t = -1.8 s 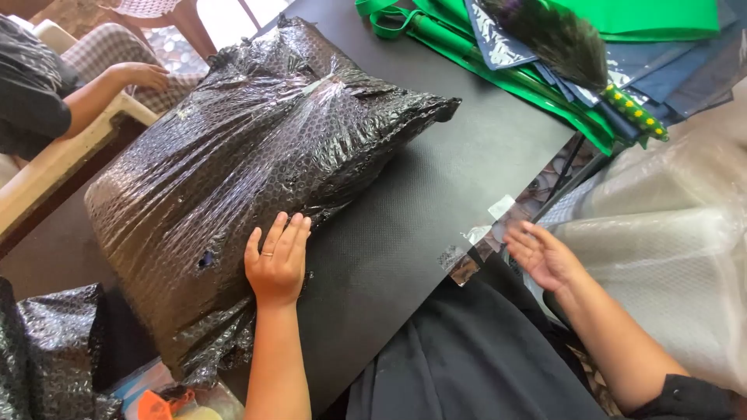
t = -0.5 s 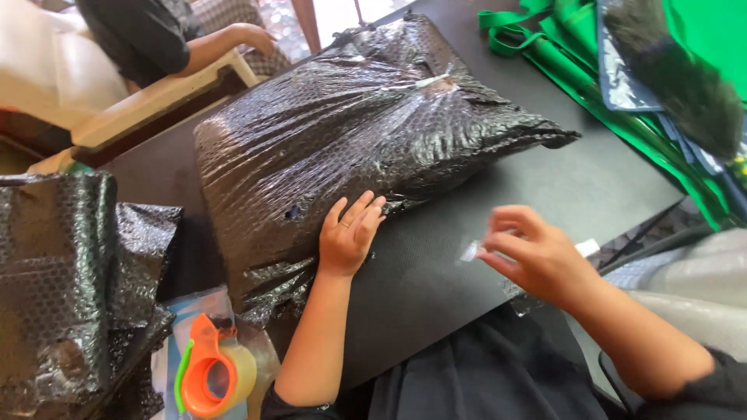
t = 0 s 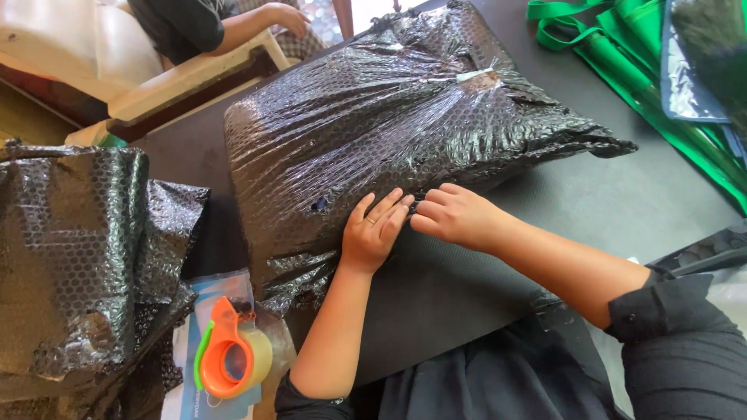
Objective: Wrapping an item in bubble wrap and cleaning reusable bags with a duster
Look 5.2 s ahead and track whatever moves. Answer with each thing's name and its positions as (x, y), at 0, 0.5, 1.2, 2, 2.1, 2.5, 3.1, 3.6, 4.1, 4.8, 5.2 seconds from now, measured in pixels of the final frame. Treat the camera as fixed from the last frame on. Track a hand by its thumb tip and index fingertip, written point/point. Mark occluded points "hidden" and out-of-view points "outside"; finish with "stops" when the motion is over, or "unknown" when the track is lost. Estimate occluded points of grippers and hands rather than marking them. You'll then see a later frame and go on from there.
black bubble-wrapped package: (391, 140) (394, 136) (393, 133) (396, 130) (396, 129) (397, 132) (397, 136) (402, 134) (417, 137) (427, 142) (430, 140)
strip of clear tape: (412, 210) (413, 208) (409, 198) (413, 191) (414, 190) (419, 186) (422, 186) (444, 178) hidden hidden hidden
left hand: (409, 212)/(407, 207) (408, 212)/(406, 211) (420, 209)/(409, 208) (414, 207)/(409, 200) (414, 207)/(408, 198) (413, 209)/(407, 196) (418, 212)/(405, 193) (271, 253)/(228, 241) (303, 273)/(276, 250) (368, 318)/(355, 317) (399, 321)/(378, 307)
right hand: (419, 218)/(426, 221) (420, 209)/(423, 211) (412, 193)/(410, 178) (409, 186)/(418, 186) (410, 187)/(421, 184) (423, 203)/(420, 184) (424, 202)/(422, 181) (460, 213)/(460, 194) (426, 229)/(423, 216) (415, 291)/(400, 286) (421, 297)/(413, 292)

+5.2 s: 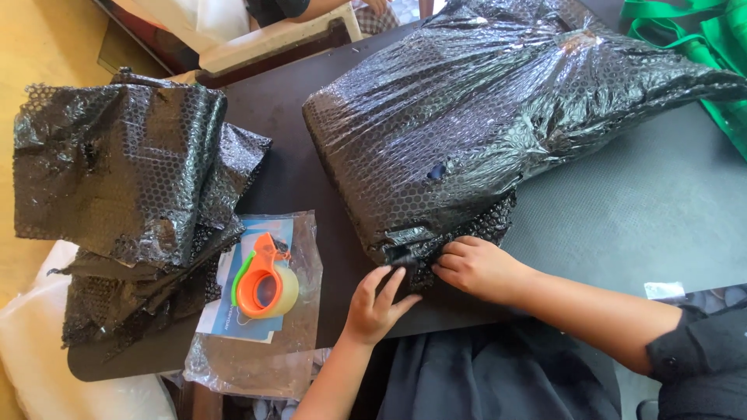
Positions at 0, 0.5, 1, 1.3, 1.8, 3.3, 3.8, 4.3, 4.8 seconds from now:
black bubble-wrapped package: (484, 123) (486, 118) (483, 117) (484, 117) (487, 113) (487, 116) (483, 112) (470, 103) (466, 104)
left hand: (417, 292)/(400, 272) (410, 251)/(415, 242) (412, 254)/(407, 249) (410, 255)/(409, 248) (406, 257)/(410, 257) (393, 245)/(393, 247) (391, 227)/(384, 231) (357, 206)/(349, 214) (360, 209)/(353, 215)
right hand: (443, 274)/(436, 269) (420, 259)/(424, 256) (416, 239)/(410, 237) (414, 242)/(408, 239) (432, 261)/(430, 259) (459, 198)/(462, 170) (470, 225)/(468, 177) (438, 193)/(439, 169) (441, 207)/(442, 203)

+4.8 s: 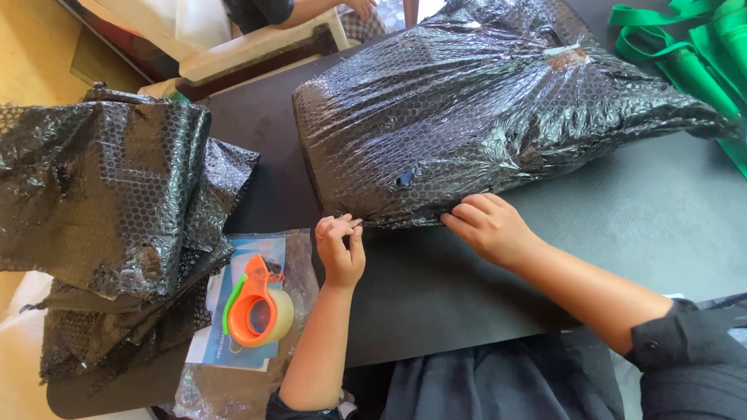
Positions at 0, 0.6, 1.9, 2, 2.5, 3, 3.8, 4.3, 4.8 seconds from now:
black bubble-wrapped package: (470, 117) (471, 119) (463, 125) (463, 127) (459, 123) (460, 124) (451, 119) (451, 112) (448, 109)
strip of clear tape: hidden hidden (678, 310) (676, 311) (531, 313) (352, 225) (346, 230) (342, 211) (339, 202)
right hand: (446, 224)/(447, 219) (451, 203)/(470, 174) (685, 324)/(675, 325) (693, 326)/(691, 333) (536, 307)/(556, 305) (377, 236)/(390, 225) (381, 259)/(377, 258) (380, 233)/(368, 229) (373, 226)/(361, 216)

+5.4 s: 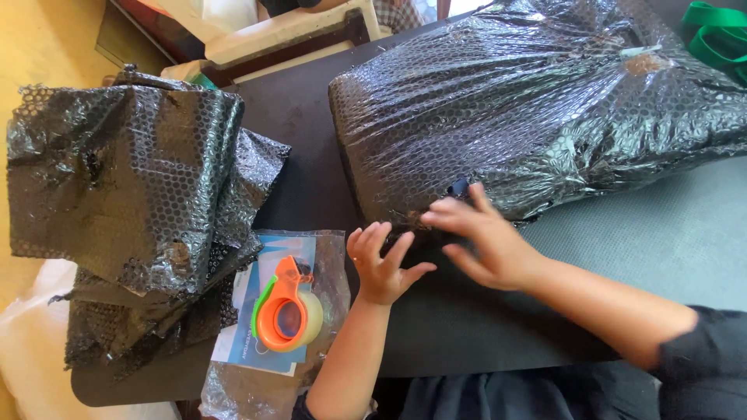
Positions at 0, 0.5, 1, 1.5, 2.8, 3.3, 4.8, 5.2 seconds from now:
black bubble-wrapped package: (523, 117) (520, 122) (492, 127) (525, 141) (557, 146) (552, 143) (519, 141) (526, 135)
left hand: (433, 266)/(409, 235) (374, 223)/(368, 208) (404, 242)/(403, 231) (562, 302)/(613, 292) (632, 302)/(615, 298) (599, 282)/(603, 279) (653, 311)/(661, 252) (674, 317)/(652, 236)
right hand: (444, 246)/(426, 216) outside (694, 224)/(709, 198) (665, 333)/(640, 312) (576, 322)/(600, 280) (628, 288)/(631, 284) (632, 251)/(652, 225) (740, 326)/outside

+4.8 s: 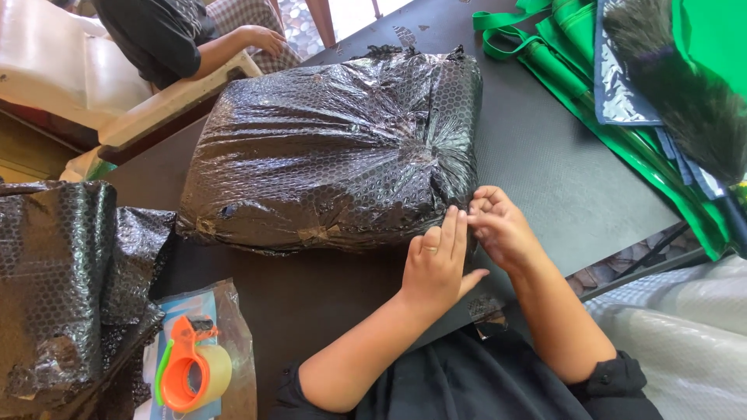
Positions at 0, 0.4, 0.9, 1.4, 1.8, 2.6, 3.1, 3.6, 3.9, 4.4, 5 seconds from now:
strip of clear tape: (487, 314) (487, 314) (487, 314) (493, 317) (484, 313) (469, 313) (446, 382) (451, 229) (433, 227) (433, 220) (442, 210)
left hand: (484, 265)/(463, 217) (509, 265)/(463, 204) (500, 240)/(470, 213) (508, 235)/(471, 202) (504, 235)/(471, 200) (504, 233)/(469, 200) (508, 235)/(467, 211) (486, 236)/(483, 233) (498, 242)/(491, 246) (483, 240)/(488, 255) (477, 243)/(480, 243)
right hand: (468, 219)/(479, 194) (565, 256)/(572, 262) (508, 328)/(500, 319) (506, 322)/(504, 322) (496, 316)/(498, 319) (480, 325)/(484, 336) (469, 383)/(482, 382) (457, 233)/(480, 218) (441, 236)/(450, 214) (447, 231)/(453, 207) (443, 216)/(449, 196)

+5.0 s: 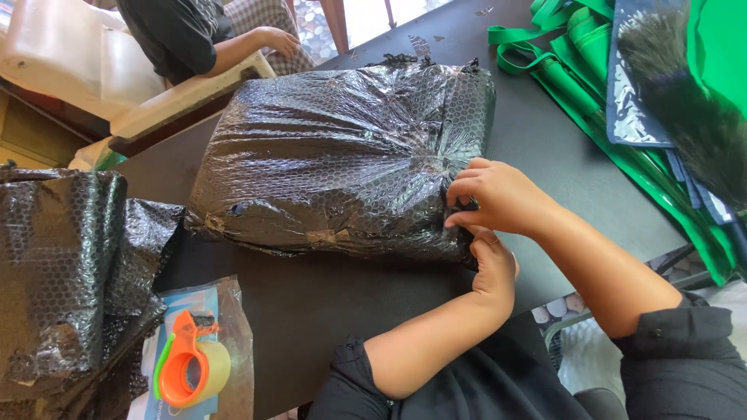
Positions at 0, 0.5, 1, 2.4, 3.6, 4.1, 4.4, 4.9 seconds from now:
black bubble-wrapped package: (348, 161) (350, 163) (348, 161) (352, 164) (381, 159) stops
feather duster with green handle: (686, 119) (686, 119) (686, 119) (686, 119) (686, 119) (510, 130) (418, 135) (283, 144)
left hand: (481, 255)/(483, 255) (485, 264)/(492, 262) (505, 308)/(501, 294) (213, 225)/(190, 204) (305, 266)/(270, 234) (313, 279)/(271, 234) (312, 285)/(269, 238) (326, 286)/(293, 252)
right hand: (449, 227)/(457, 207) (449, 225)/(458, 219) (443, 236)/(435, 215) (465, 244)/(437, 218) (423, 152)/(447, 109) unknown

